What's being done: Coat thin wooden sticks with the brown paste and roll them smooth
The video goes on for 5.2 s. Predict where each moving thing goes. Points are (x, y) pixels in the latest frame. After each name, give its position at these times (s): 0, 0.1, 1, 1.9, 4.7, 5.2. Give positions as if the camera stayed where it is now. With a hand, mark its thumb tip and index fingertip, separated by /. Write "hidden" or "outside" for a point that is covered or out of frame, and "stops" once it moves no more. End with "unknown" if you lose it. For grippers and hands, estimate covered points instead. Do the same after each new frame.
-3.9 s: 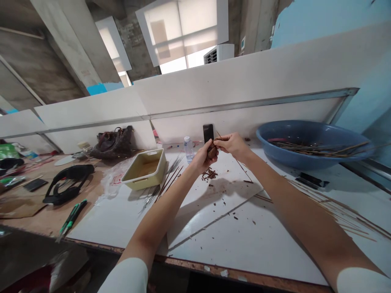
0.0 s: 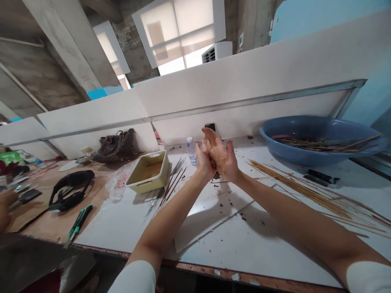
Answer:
left hand: (197, 143)/(212, 137) (199, 143)/(212, 136) (204, 145)/(219, 140) (218, 148)/(219, 130) (221, 140)/(224, 127) unknown

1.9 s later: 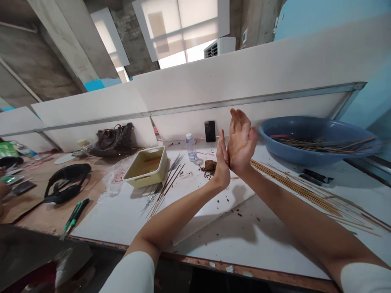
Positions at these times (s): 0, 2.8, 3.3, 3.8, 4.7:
left hand: (218, 144)/(220, 127) (221, 136)/(225, 124) unknown
right hand: (254, 126)/(238, 112) (234, 143)/(222, 116) (229, 143)/(223, 113) (221, 155)/(210, 114) (235, 114)/(227, 122)

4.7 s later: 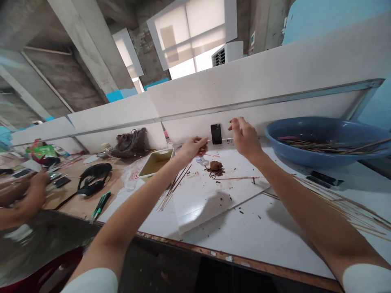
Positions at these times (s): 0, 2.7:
left hand: (209, 136)/(206, 144) (174, 144)/(172, 145)
right hand: (233, 119)/(228, 125) (219, 135)/(217, 139)

